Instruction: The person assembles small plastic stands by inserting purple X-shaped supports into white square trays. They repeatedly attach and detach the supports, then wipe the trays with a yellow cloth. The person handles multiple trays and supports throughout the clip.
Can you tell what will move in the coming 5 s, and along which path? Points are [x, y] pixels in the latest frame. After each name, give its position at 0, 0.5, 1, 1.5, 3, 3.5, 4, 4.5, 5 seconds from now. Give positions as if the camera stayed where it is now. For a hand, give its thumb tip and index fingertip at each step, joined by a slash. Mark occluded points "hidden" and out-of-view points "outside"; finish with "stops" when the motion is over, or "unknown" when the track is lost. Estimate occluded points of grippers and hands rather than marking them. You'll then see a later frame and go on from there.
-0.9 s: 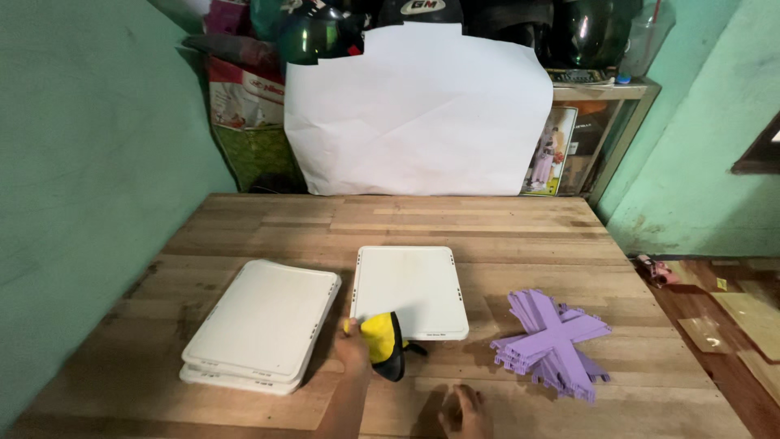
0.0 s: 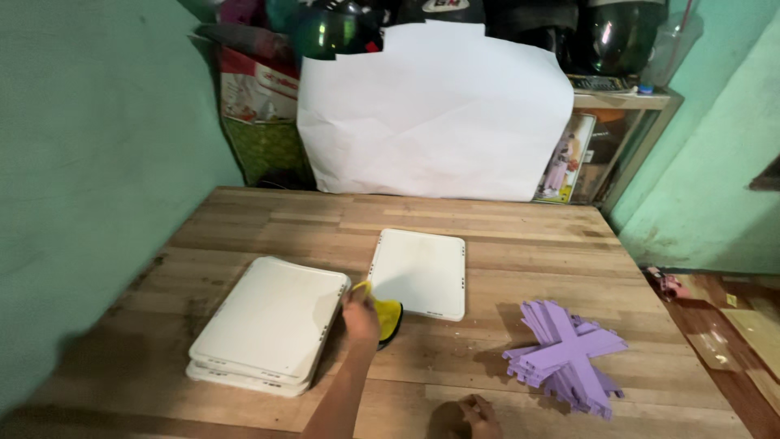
yellow and gray cloth: [385, 320] [317, 374] [284, 397] [293, 389] [490, 362] [398, 294] [525, 382] [416, 353] [537, 435]
white square plastic tray: [271, 316] [271, 316] [271, 312] [297, 312] [419, 360] [468, 359] [491, 322] [511, 336] [513, 325]
left hand: [367, 294]/[365, 283] [318, 333]/[320, 320] [295, 378]/[297, 364] [302, 371]/[311, 358] [528, 398]/[519, 338] [417, 289]/[401, 250] [557, 434]/[549, 374] [440, 359]/[418, 315] outside
right hand: [445, 420]/[454, 385] [400, 400]/[405, 380] [318, 345]/[334, 344] [349, 342]/[343, 339] [498, 438]/[495, 375] outside/[530, 372] [566, 399]/[550, 371] [589, 407]/[552, 371] [598, 400]/[544, 378]

